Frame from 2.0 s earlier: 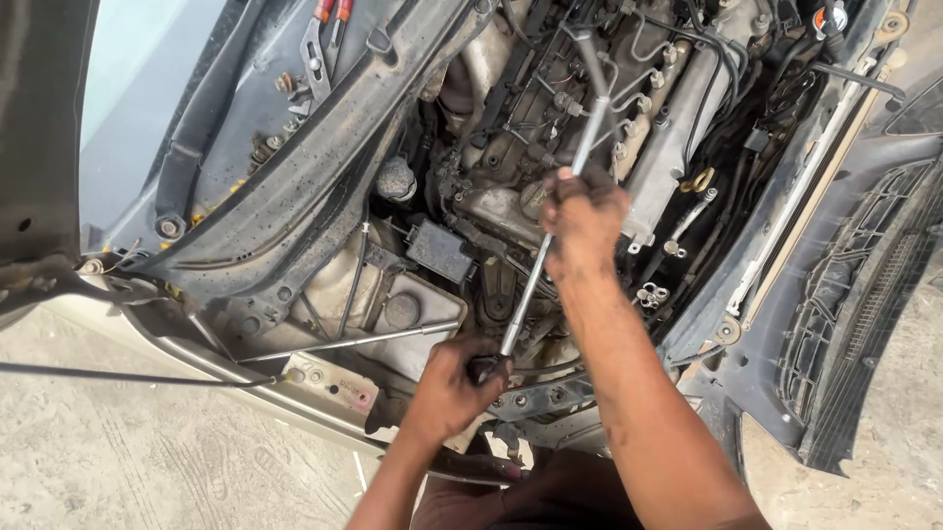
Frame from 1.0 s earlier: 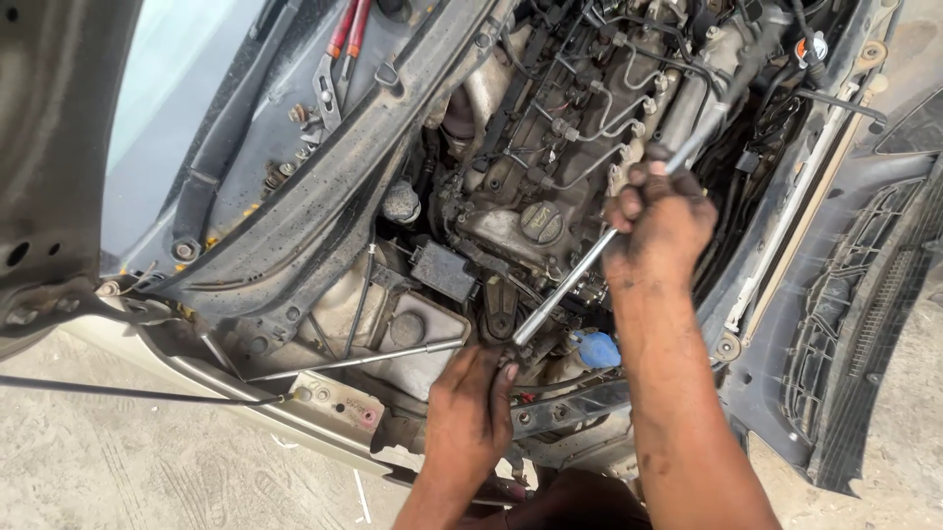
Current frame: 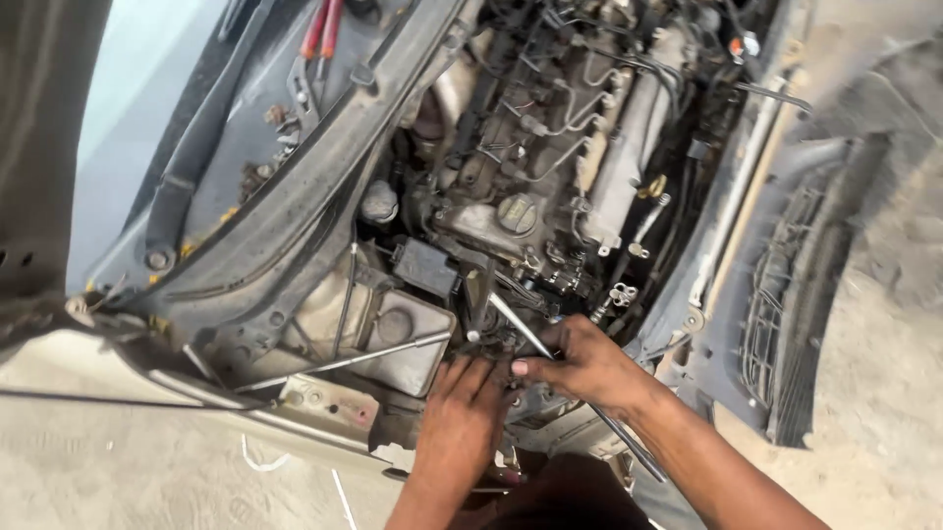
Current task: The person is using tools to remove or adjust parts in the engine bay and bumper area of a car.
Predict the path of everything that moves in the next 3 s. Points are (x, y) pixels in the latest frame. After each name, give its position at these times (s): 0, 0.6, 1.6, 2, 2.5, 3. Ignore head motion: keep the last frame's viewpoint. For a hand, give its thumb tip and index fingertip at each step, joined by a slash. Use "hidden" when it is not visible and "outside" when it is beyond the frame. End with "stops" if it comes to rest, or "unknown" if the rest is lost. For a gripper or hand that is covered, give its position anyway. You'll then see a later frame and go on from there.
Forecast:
chrome T-handle socket wrench: (575, 381) (606, 392) (639, 397) (617, 397) (714, 428) (763, 492)
black rubber hose: hidden (533, 371) (587, 363) (567, 367) hidden hidden
left hand: (514, 398)/(508, 358) (549, 380)/(541, 362) (588, 373)/(581, 351) (562, 381)/(553, 362) (495, 348)/(481, 344) (531, 442)/(520, 401)
right hand: (519, 371)/(532, 376) (557, 355)/(561, 368) (608, 350)/(616, 355) (600, 343)/(600, 353) (714, 368)/(706, 375) (774, 435)/(767, 440)

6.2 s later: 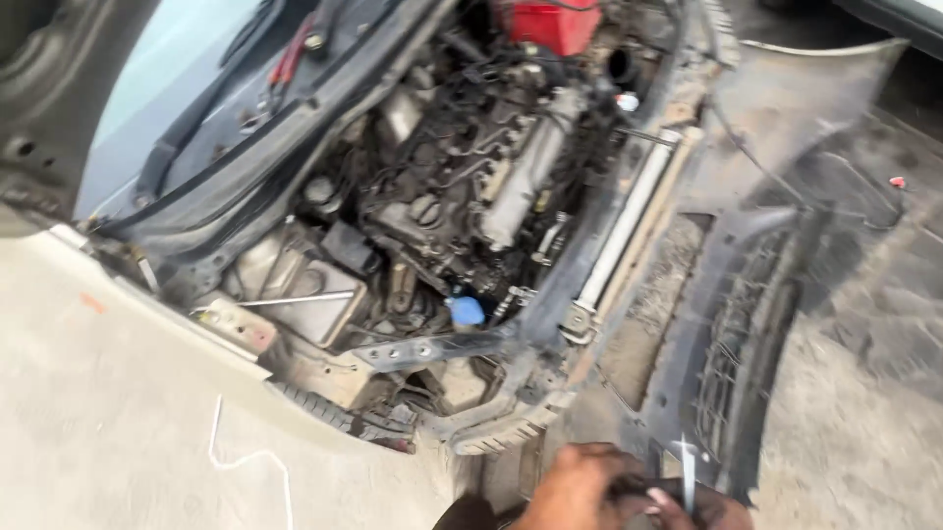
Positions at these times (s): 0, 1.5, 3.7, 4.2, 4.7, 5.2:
chrome T-handle socket wrench: (688, 486) (594, 394) hidden hidden outside outside
left hand: (645, 517)/(648, 474) (407, 370)/(399, 359) (403, 384)/(365, 376) (398, 376)/(379, 376) (378, 376)/(357, 363) (373, 374)/(348, 361)
right hand: (669, 498)/(671, 492) (586, 403)/(589, 408) unknown

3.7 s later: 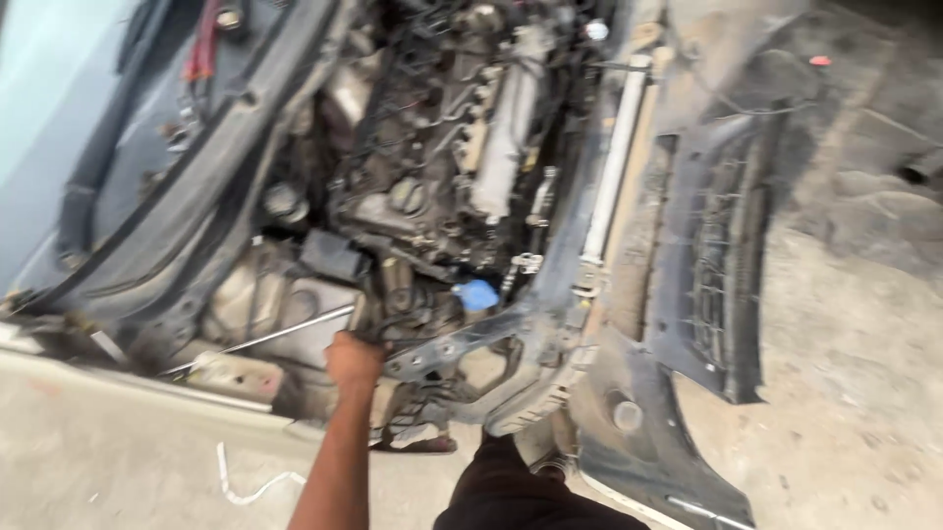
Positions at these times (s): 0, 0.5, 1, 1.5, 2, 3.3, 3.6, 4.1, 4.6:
left hand: (392, 346)/(353, 343) (386, 338)/(367, 342) (366, 342)/(343, 332) (361, 341)/(333, 332) (373, 345)/(340, 337) (357, 336)/(313, 335) (352, 330)/(321, 337) (309, 309)/(303, 308) (313, 278)/(315, 278)

